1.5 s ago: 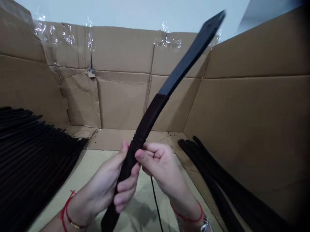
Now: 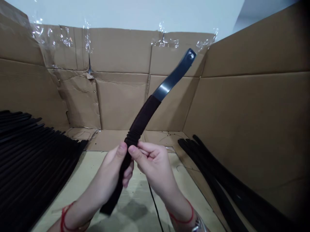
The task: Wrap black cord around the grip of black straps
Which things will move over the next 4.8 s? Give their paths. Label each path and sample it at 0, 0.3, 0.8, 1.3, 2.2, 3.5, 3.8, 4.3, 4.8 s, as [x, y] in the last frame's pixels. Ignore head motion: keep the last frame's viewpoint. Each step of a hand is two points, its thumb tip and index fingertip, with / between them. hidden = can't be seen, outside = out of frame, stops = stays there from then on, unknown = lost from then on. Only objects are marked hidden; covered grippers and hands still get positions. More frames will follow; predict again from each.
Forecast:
curved black strap: [139, 126] [141, 127] [149, 123] [139, 127] [144, 127] [148, 125] [146, 125] [147, 131] [140, 124]
black cord: [155, 204] [154, 202] [160, 198] [159, 204] [166, 202] [166, 204] [164, 203] [162, 198] [161, 204]
left hand: [127, 139]/[133, 159] [133, 138]/[132, 159] [140, 148]/[141, 163] [135, 143]/[140, 167] [133, 143]/[137, 176] [134, 144]/[136, 161] [131, 144]/[134, 162] [131, 143]/[136, 174] [136, 144]/[136, 158]
right hand: [130, 144]/[128, 156] [130, 141]/[128, 148] [139, 138]/[140, 141] [132, 140]/[132, 147] [134, 146]/[138, 162] [139, 140]/[138, 146] [137, 145]/[135, 141] [135, 146]/[132, 154] [135, 141]/[133, 142]

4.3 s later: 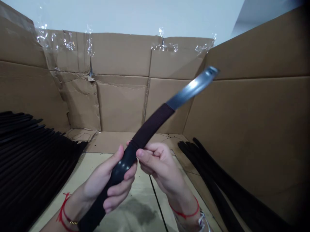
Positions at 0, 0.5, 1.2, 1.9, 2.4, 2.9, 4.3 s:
curved black strap: [144, 133] [138, 127] [135, 130] [147, 128] [139, 126] [146, 129] [142, 129]
black cord: [157, 200] [157, 207] [155, 202] [156, 204] [153, 200] [160, 209] [155, 200]
left hand: [129, 145]/[133, 177] [133, 147]/[134, 161] [130, 144]/[134, 162] [129, 144]/[132, 168] [129, 144]/[131, 168] [127, 144]/[134, 166] [128, 141]/[135, 164]
right hand: [131, 149]/[129, 157] [132, 143]/[130, 145] [130, 144]/[126, 151] [125, 148]/[126, 145] [129, 148]/[124, 150] [132, 144]/[132, 148] [126, 145]/[125, 155]

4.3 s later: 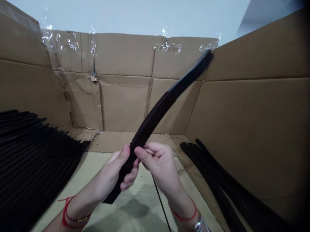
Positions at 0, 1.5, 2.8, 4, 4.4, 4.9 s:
curved black strap: [147, 129] [146, 128] [154, 127] [148, 129] [154, 127] [150, 128]
black cord: [160, 201] [158, 205] [167, 201] [168, 204] [162, 200] [166, 210]
left hand: [132, 141]/[138, 164] [131, 154]/[135, 176] [138, 148]/[144, 165] [132, 143]/[137, 163] [132, 146]/[136, 172] [134, 146]/[133, 164]
right hand: [131, 145]/[130, 155] [131, 166]/[127, 154] [144, 139]/[149, 153] [141, 141]/[142, 153] [142, 145]/[134, 143] [143, 144]/[135, 143]

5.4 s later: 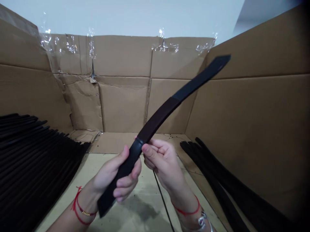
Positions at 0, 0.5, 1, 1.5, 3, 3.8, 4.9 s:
curved black strap: [149, 131] [146, 127] [138, 131] [138, 129] [144, 126] [141, 125] [141, 135]
black cord: [163, 200] [175, 215] [172, 212] [171, 212] [165, 194] [157, 195] [160, 205]
left hand: [131, 146]/[134, 178] [133, 148]/[141, 175] [131, 148]/[134, 177] [130, 151]/[149, 184] [131, 146]/[143, 167] [129, 149]/[141, 174] [133, 143]/[140, 163]
right hand: [140, 145]/[133, 142] [133, 147]/[135, 150] [131, 150]/[135, 159] [134, 153]/[136, 163] [139, 145]/[134, 148] [137, 147]/[129, 146] [126, 161]/[127, 167]

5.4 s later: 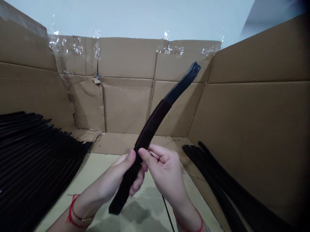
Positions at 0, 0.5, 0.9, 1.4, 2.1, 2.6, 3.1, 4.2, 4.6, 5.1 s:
curved black strap: [148, 133] [156, 132] [148, 129] [151, 134] [153, 129] [152, 138] [157, 132] [155, 126] [146, 132] [142, 128]
black cord: [168, 211] [170, 205] [172, 220] [164, 206] [171, 214] [166, 207] [167, 212] [173, 223] [165, 220] [171, 220]
left hand: [135, 146]/[139, 169] [139, 151]/[146, 175] [135, 147]/[135, 163] [134, 146]/[140, 174] [137, 150]/[136, 163] [139, 154]/[138, 176] [138, 151]/[138, 166] [139, 151]/[139, 162] [132, 154]/[127, 190] [132, 149]/[136, 184]
right hand: [138, 146]/[137, 154] [136, 156]/[133, 149] [140, 146]/[137, 155] [136, 148]/[135, 158] [141, 144]/[139, 148] [137, 152]/[132, 152] [138, 149]/[133, 148] [138, 149]/[138, 162] [130, 167]/[131, 171] [138, 151]/[142, 167]

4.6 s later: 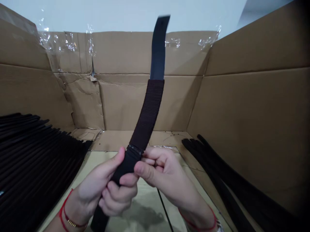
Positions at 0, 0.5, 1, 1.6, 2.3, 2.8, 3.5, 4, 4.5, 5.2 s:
curved black strap: [144, 126] [140, 123] [141, 125] [138, 124] [127, 133] [117, 142] [136, 130] [130, 132] [139, 133] [136, 128]
black cord: [164, 209] [170, 210] [162, 216] [158, 195] [151, 205] [144, 213] [160, 194] [157, 198] [165, 204] [164, 201]
left hand: [131, 149]/[127, 183] [131, 144]/[136, 177] [131, 147]/[133, 181] [128, 145]/[131, 178] [129, 140]/[132, 146] [118, 135]/[114, 146] [136, 143]/[138, 155] [119, 139]/[126, 169] [127, 140]/[130, 171] [128, 141]/[141, 140]
right hand: [128, 161]/[130, 165] [136, 145]/[141, 160] [137, 150]/[139, 164] [136, 150]/[128, 154] [126, 150]/[135, 167] [116, 159]/[123, 177] [136, 141]/[135, 147] [129, 149]/[126, 140] [132, 149]/[129, 151] [130, 150]/[129, 149]

